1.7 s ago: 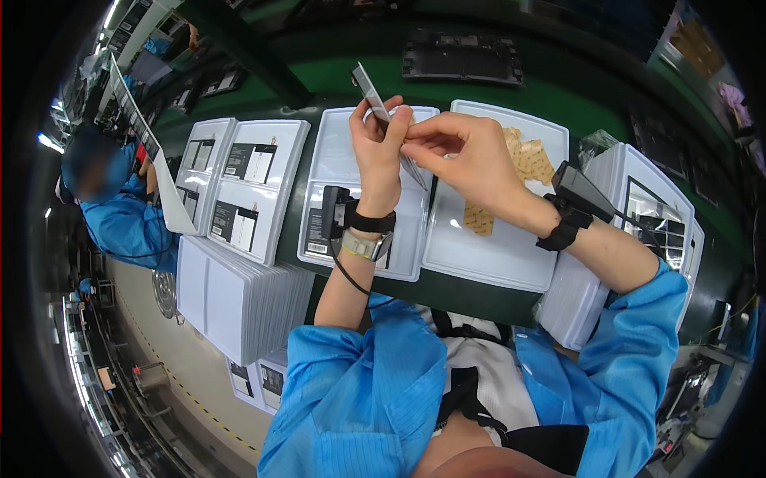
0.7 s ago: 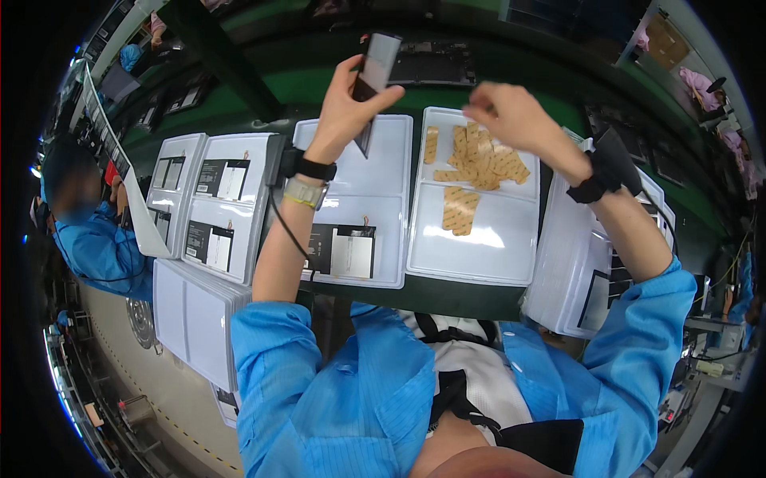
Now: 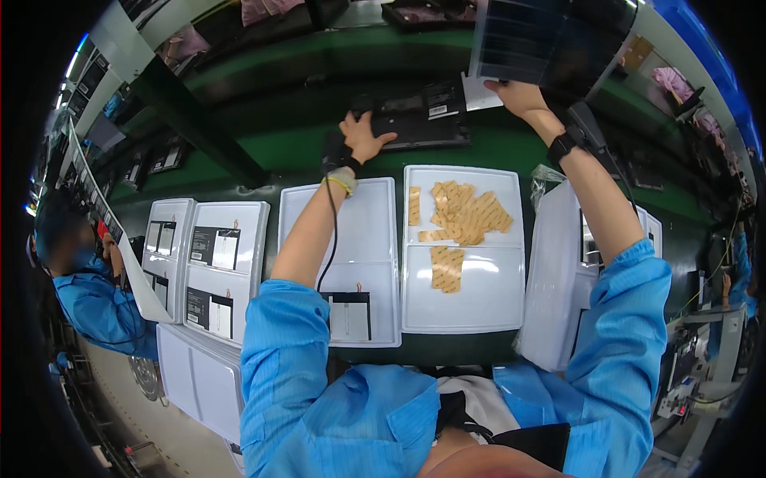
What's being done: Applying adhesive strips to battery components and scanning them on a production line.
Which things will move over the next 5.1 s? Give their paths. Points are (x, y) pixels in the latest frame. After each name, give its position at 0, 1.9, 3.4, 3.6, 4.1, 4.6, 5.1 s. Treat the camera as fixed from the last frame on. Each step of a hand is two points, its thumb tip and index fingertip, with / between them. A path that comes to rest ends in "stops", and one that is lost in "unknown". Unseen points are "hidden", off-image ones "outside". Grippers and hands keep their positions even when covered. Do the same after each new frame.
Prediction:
black and silver flat battery: (464, 96) (393, 131) (309, 132) stops
black and silver flat battery: (336, 317) (336, 317) (345, 276) (368, 253) (379, 236) (369, 237) (353, 235)
black tablet chassis: (409, 119) (395, 124) (311, 125) stops
left hand: (394, 134)/(368, 110) (387, 155)/(373, 111) (339, 267)/(316, 240) (354, 237)/(330, 210) (355, 219)/(341, 208) (362, 218)/(352, 193) (321, 216)/(341, 197)
right hand: (484, 85)/(494, 73) (426, 153)/(422, 113) (407, 249)/(396, 230) (408, 228)/(395, 207) (407, 221)/(400, 211) (411, 219)/(410, 210) (416, 225)/(414, 218)

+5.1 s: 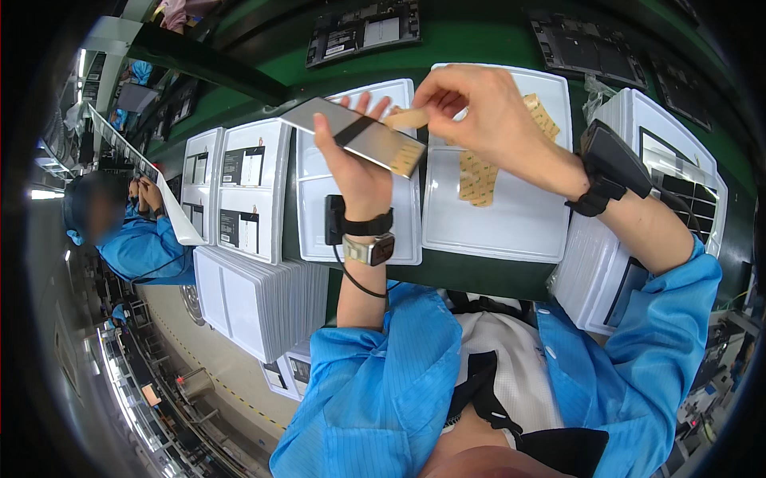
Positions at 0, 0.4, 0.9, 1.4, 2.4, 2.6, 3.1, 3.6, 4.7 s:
black and silver flat battery: (356, 134) (362, 127) (386, 48) (603, 34) (563, 38) (551, 37) (547, 41) (536, 36) (517, 45)
black tablet chassis: (586, 50) (586, 50) (586, 50) (586, 50) (560, 34) (544, 32) (542, 37) (527, 32) hidden
left hand: (320, 117)/(351, 98) (325, 113)/(352, 96) (419, 46)/(386, 13) (619, 81)/outside (558, 47)/(550, 6) (540, 61)/(530, 5) (532, 62)/(524, 12) (532, 60)/(508, 19) unknown
right hand: (427, 120)/(425, 112) (430, 143)/(428, 137) (481, 26)/(511, 26) (632, 24)/outside (587, 38)/(585, 23) (580, 39)/(578, 24) (581, 70)/(571, 20) (574, 70)/(570, 37) (343, 438)/outside

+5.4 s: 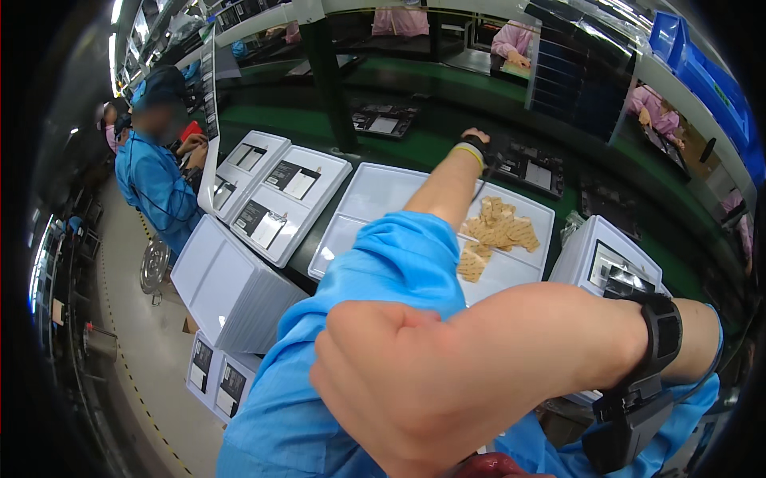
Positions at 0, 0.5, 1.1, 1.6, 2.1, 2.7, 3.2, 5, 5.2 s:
black and silver flat battery: (292, 179) (292, 179) (292, 179) (292, 179) (292, 179) (292, 179) (292, 179) (379, 199) (384, 184)
black tablet chassis: (524, 165) (496, 151) stops
white two-compartment plastic tray: (371, 221) (371, 221) (371, 221) (371, 221) (360, 242) (364, 237) (370, 211) (208, 282) (208, 282)
left hand: (483, 153)/(474, 143) (325, 75)/(320, 76) (384, 11)/(373, 8) (421, 164)/(411, 154) (386, 204)/(379, 207) (361, 254)/(361, 229) (342, 203)/(347, 199) (387, 206)/(379, 173) (392, 175)/(386, 149)
right hand: (397, 361)/(437, 396) (418, 386)/(454, 408) (403, 421)/(440, 466) (387, 452)/outside (342, 410)/(342, 411) (457, 222)/(466, 219) (438, 225)/(453, 224) (418, 237)/(436, 244) (432, 190)/(443, 196)

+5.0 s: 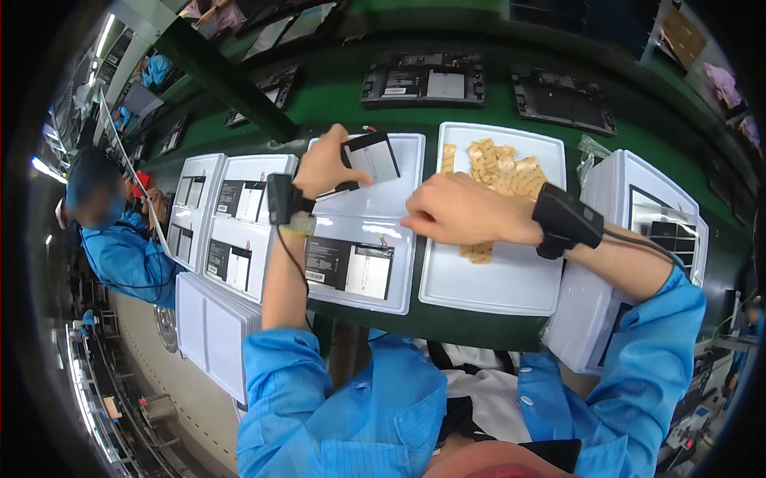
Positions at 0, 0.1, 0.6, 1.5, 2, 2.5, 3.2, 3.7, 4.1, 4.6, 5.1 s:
black and silver flat battery: (357, 165) (357, 148) (413, 152) (408, 148) (395, 144) (361, 136) (367, 144) (380, 135) (479, 78) (526, 68) (488, 88)
black tablet chassis: (563, 99) (563, 99) (563, 99) (563, 99) (563, 99) (563, 99) (563, 99) (563, 99) (563, 99) (493, 88) (489, 84)
tan adhesive backing strip: hidden hidden hidden (412, 130) (402, 140) (391, 151) (395, 162) hidden hidden hidden hidden
left hand: (366, 179)/(344, 141) (359, 142)/(341, 113) (411, 135)/(388, 108) (407, 138)/(393, 109) (399, 131)/(371, 111) (337, 123)/(361, 112) (341, 126)/(360, 115) (355, 110)/(396, 102) (487, 101)/(467, 32) (504, 111)/(512, 89) (474, 111)/(463, 59)
right hand: (413, 223)/(437, 222) (414, 157)/(431, 157) (439, 107)/(428, 96) (423, 130)/(419, 123) (414, 159)/(413, 153) (403, 174)/(410, 167) (420, 163)/(417, 159) (460, 111)/(472, 102) (502, 45)/(497, 37) (558, 68)/(562, 48) (518, 88)/(517, 67)

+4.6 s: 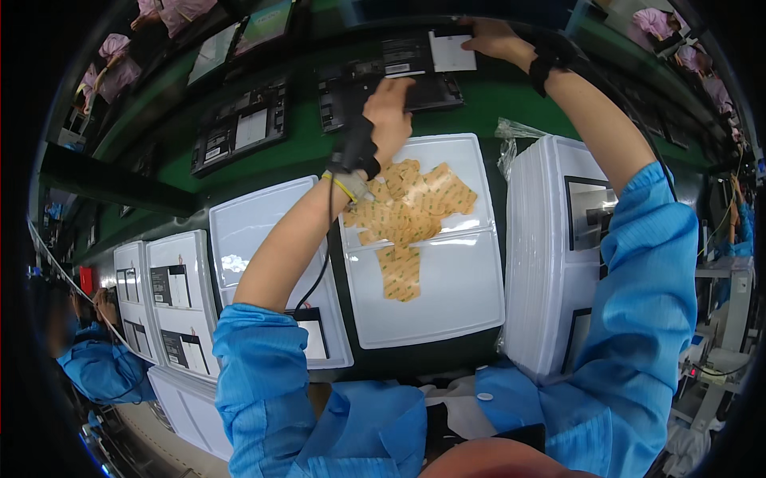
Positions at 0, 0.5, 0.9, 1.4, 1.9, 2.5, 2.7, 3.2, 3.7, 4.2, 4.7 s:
black and silver flat battery: (429, 53) (387, 88) (385, 95) (381, 100) (380, 97) (351, 100) (355, 93) (272, 126) stops
black and silver flat battery: (297, 333) (297, 333) (297, 333) (297, 333) (297, 333) (297, 333) (297, 333) (289, 321) (304, 208) (302, 216) (297, 211)
black tablet chassis: (390, 91) (390, 84) (385, 89) (370, 95) (366, 93) (339, 100) (339, 93) (265, 122) stops
left hand: (408, 112)/(413, 86) (374, 121)/(352, 66) (369, 126)/(351, 74) (376, 128)/(352, 84) (378, 120)/(357, 81) (318, 143)/(298, 126) (288, 308)/(268, 264) (305, 327)/(274, 293) (296, 189)/(279, 166) (291, 196)/(274, 176) (285, 198)/(269, 180)
right hand: (465, 45)/(467, 22) (420, 80)/(416, 57) (430, 110)/(409, 60) (431, 113)/(412, 72) (431, 105)/(406, 72) (408, 106)/(394, 78) (391, 103)/(374, 77) (335, 231)/(318, 204) (325, 155)/(307, 137) (326, 151)/(314, 144) (317, 192)/(314, 182)

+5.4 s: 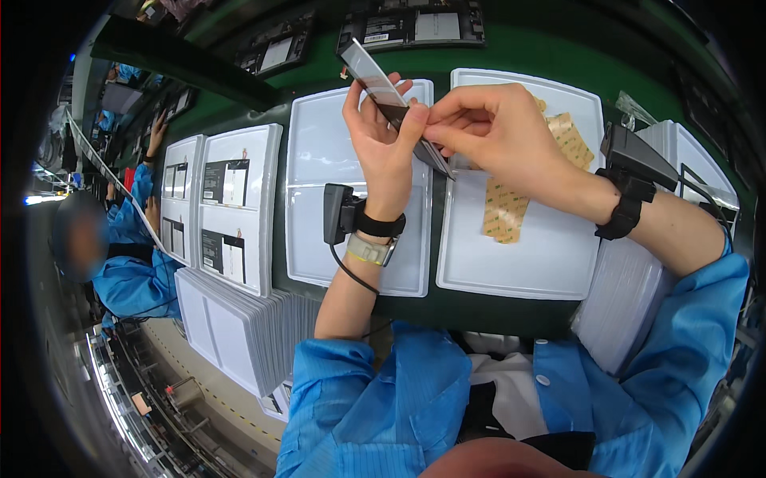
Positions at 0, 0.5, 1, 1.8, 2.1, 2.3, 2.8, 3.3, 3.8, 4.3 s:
black and silver flat battery: (395, 110) (358, 102) (350, 117) (306, 141) (305, 129) (353, 83) (518, 27) (596, 44) (548, 37) (511, 44)
black tablet chassis: hidden hidden hidden (688, 112) (683, 102) (648, 80) (555, 53) (535, 42) (530, 38) (521, 36)
tan adhesive backing strip: hidden (408, 125) (531, 121) hidden hidden hidden hidden hidden hidden hidden
left hand: (417, 106)/(369, 76) (363, 96)/(346, 80) (300, 115)/(359, 77) (276, 116)/(334, 71) (277, 93)/(340, 54) (347, 37)/(401, 30) (540, 51)/outside (521, 67)/(514, 40) (538, 69)/(546, 39) (512, 55)/(499, 2)
right hand: (434, 135)/(429, 128) (436, 155)/(434, 147) (529, 119)/(525, 95) (692, 127)/(705, 126) (691, 128)/(708, 126) (665, 109)/(672, 90) (579, 12)/(576, 10) (633, 48)/(636, 35) (585, 37)/(586, 21) (555, 40)/(554, 23)

